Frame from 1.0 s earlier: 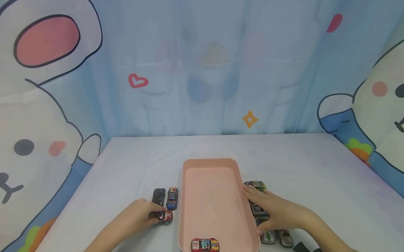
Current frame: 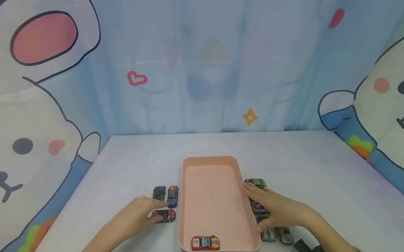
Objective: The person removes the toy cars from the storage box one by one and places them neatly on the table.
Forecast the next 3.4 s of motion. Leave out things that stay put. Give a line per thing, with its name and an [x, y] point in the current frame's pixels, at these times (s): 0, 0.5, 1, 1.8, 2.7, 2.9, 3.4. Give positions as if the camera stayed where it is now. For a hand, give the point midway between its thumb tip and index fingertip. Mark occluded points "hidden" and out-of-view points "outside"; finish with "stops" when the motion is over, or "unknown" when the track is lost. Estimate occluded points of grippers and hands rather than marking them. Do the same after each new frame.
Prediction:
red and yellow toy car: [205, 243] [205, 243] [207, 242] [197, 216] [159, 228] stops
left hand: [181, 210] [211, 230] [220, 241] [209, 213] [173, 228] [174, 229] [174, 231]

